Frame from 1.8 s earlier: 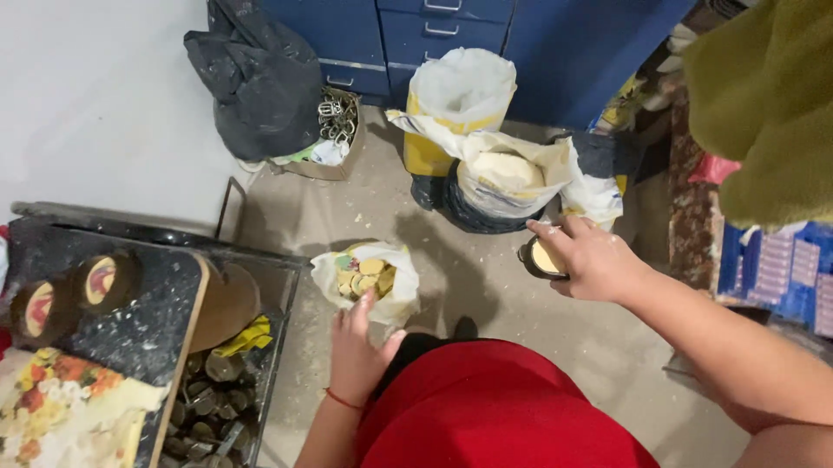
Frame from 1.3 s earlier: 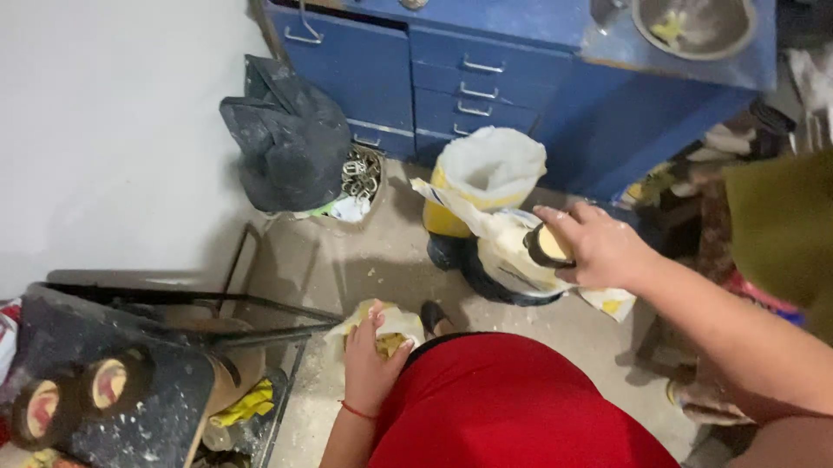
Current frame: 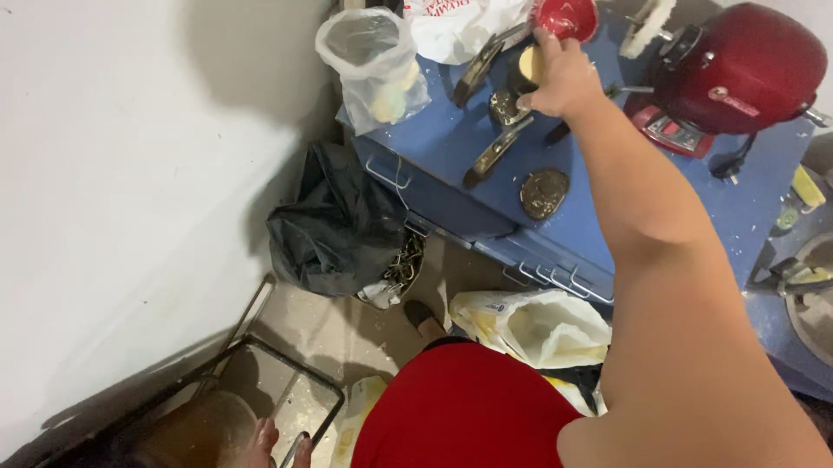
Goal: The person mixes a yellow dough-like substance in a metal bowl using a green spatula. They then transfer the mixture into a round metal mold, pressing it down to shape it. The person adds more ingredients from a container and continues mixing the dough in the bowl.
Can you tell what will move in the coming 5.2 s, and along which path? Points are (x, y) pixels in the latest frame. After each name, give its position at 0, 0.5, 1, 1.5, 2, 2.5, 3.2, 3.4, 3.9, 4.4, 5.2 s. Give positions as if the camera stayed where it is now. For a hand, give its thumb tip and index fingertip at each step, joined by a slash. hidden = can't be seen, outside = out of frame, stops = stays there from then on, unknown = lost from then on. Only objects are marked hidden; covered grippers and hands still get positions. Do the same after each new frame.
round metal mold filled with yellow plaster: (527, 69) (502, 86) (508, 88) hidden hidden hidden hidden hidden hidden hidden hidden
left hand: (309, 435)/(268, 422) (306, 429)/(277, 412) outside/(279, 459) outside outside outside outside outside outside outside outside
right hand: (520, 105)/(539, 27) (498, 120)/(512, 50) (621, 49)/(610, 26) (411, 374)/(427, 357) outside outside outside outside outside outside outside

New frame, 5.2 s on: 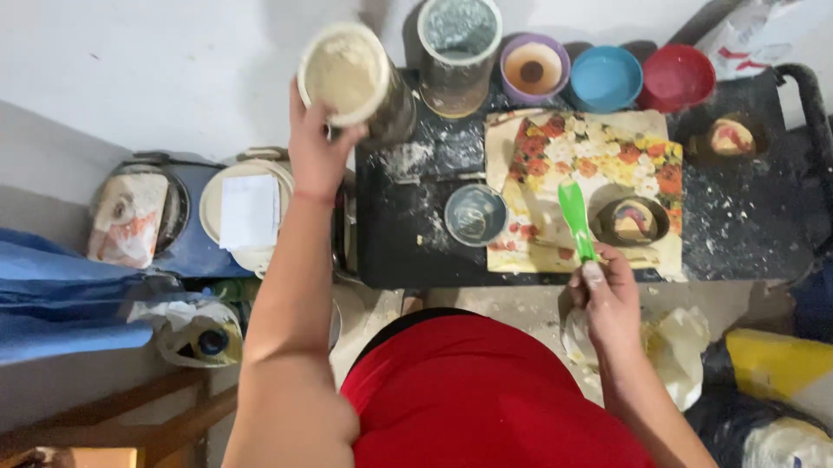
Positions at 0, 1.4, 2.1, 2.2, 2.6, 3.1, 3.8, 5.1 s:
green-handled spatula: (579, 231) (461, 217) (493, 215) (518, 208) (452, 228) (464, 224) (497, 212) (510, 192)
tall canister of yellowish powder: (354, 85) (423, 219) (416, 211) (419, 214) (430, 225) (426, 222) (411, 209) (419, 209)
left hand: (366, 130)/(335, 119) (425, 269)/(403, 235) (420, 255)/(395, 224) (423, 262)/(399, 229) (432, 277)/(415, 245) (429, 274)/(409, 244) (418, 254)/(392, 224) (430, 258)/(405, 227)
right hand: (588, 263)/(588, 254) (486, 196)/(477, 200) (516, 242)/(506, 230) (541, 234)/(537, 217) (461, 218)/(453, 219) (486, 209)/(483, 211) (521, 237)/(512, 225) (544, 174)/(540, 178)

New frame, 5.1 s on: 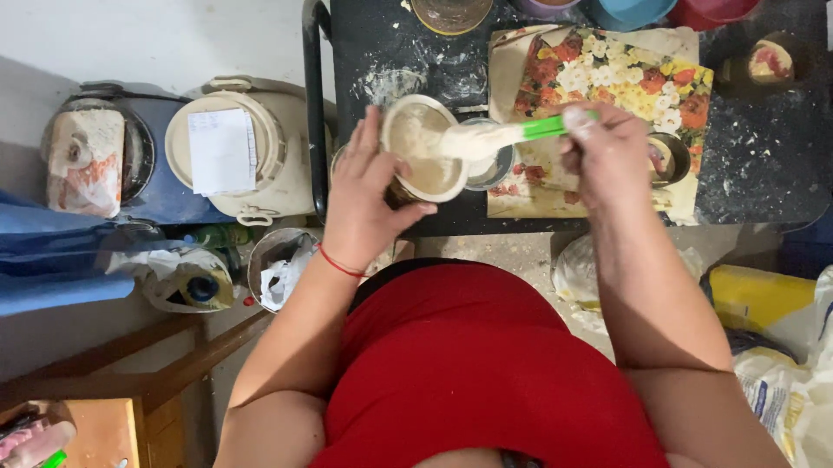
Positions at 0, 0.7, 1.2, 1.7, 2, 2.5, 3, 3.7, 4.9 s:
green-handled spatula: (527, 131) (508, 168) (466, 153) (469, 163) (534, 130) (510, 161) (490, 189) stops
tall canister of yellowish powder: (420, 152) (404, 150) (424, 163) (419, 162) (413, 153) (374, 152) outside outside outside
blue plastic bowl: (633, 10) (633, 10) (633, 10) (633, 10) (633, 10) (633, 10) (633, 10) outside (541, 123)
left hand: (433, 208)/(405, 175) (416, 200)/(382, 169) (436, 221)/(413, 188) (433, 220)/(407, 187) (427, 208)/(397, 175) (377, 205)/(349, 181) (368, 23)/(331, 9) (410, 142)/(390, 97) (439, 207)/(439, 185)
right hand: (570, 109)/(564, 114) (528, 172)/(521, 164) (492, 150)/(472, 137) (495, 140)/(490, 140) (580, 112)/(571, 113) (517, 173)/(510, 160) (516, 142)/(517, 144) (607, 45)/(631, 43) (545, 171)/(557, 161)

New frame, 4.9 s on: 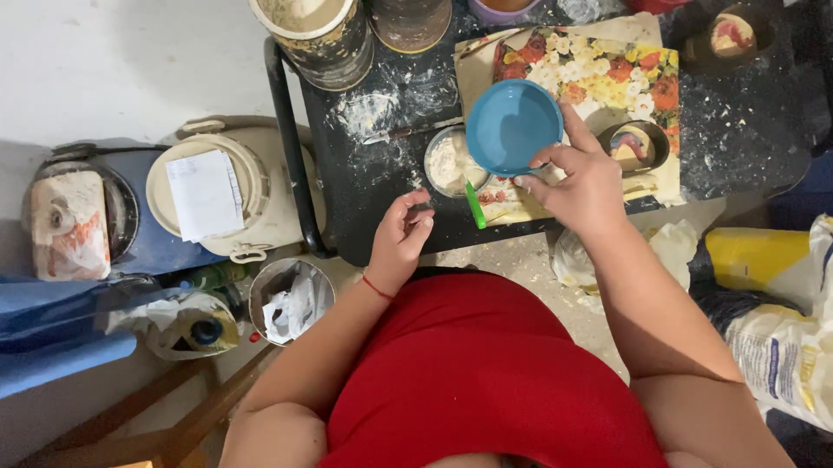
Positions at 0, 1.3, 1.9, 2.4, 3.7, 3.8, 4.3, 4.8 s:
green-handled spatula: (472, 200) (472, 200) (472, 200) (496, 165) (487, 178) (479, 181) (481, 192) (469, 205)
blue plastic bowl: (514, 127) outside (582, 12) stops
left hand: (427, 221)/(424, 199) (414, 224)/(420, 225) (436, 214)/(414, 178) (468, 206)/(448, 129) (468, 212)/(437, 143) (467, 212)/(437, 145) (468, 213)/(439, 145) (459, 210)/(442, 131)
right hand: (526, 173)/(536, 163) (582, 30)/(600, 30) (543, 149)/(551, 113) (490, 169)/(484, 159) (474, 181)/(465, 177) (468, 187)/(459, 180) (477, 198)/(459, 192) (518, 160)/(516, 146)

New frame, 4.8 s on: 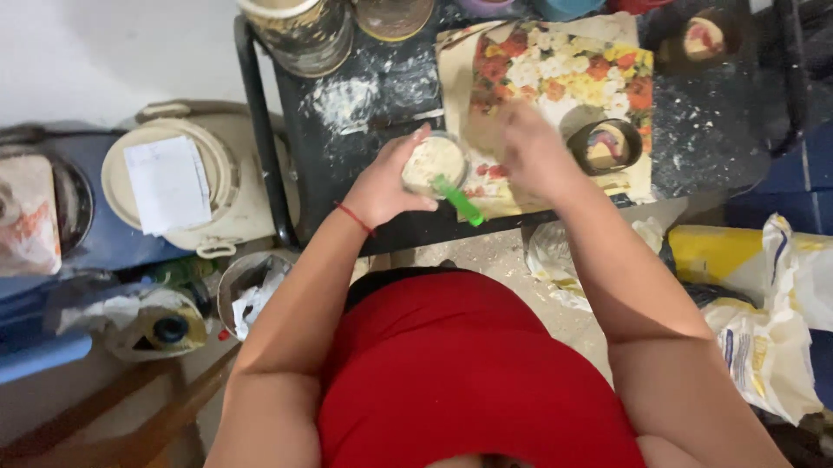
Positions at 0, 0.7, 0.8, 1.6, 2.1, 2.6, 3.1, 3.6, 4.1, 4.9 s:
green-handled spatula: (456, 199) (456, 199) (456, 199) (456, 199) (456, 199) (456, 199) (456, 199) (456, 199) (468, 177) (464, 173)
blue plastic bowl: (568, 8) outside (579, 22) (488, 127) (487, 127) (520, 94) outside (565, 5) stops
left hand: (442, 206)/(425, 125) (404, 243)/(388, 197) (414, 242)/(399, 198) (431, 259)/(420, 215) (431, 259)/(422, 216) (429, 253)/(419, 213) (399, 248)/(397, 222) (430, 215)/(397, 153) (450, 212)/(424, 131) (449, 208)/(420, 137)
right hand: (502, 156)/(500, 142) (558, 38)/(581, 39) (555, 69)/(582, 75) (498, 177)/(512, 163) (499, 175)/(512, 164) (525, 144)/(542, 129) (550, 10)/(579, 15) (448, 200)/(439, 130) (458, 186)/(448, 171) (450, 174)/(441, 171)

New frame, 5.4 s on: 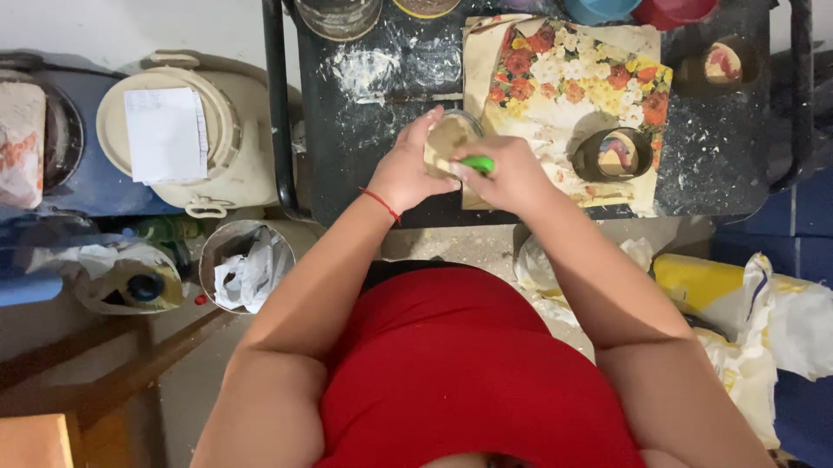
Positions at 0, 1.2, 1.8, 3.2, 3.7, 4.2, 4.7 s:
green-handled spatula: (474, 164) (442, 103) (471, 142) (572, 146) (577, 168) (598, 148) (604, 165)
small round mixing bowl: (453, 144) (453, 150) (453, 126) (545, 159) (547, 150) (561, 164) (559, 154)
left hand: (460, 188)/(440, 112) (437, 118)/(455, 102) (421, 95)/(445, 75) (525, 123)/(542, 119) (522, 116)/(541, 111) (539, 130)/(558, 129) (534, 116)/(554, 116)
right hand: (460, 170)/(453, 161) (471, 82)/(482, 97) (514, 152)/(521, 160) (596, 142)/(608, 150) (631, 164)/(628, 189) (639, 144)/(638, 161) (630, 172)/(638, 179)

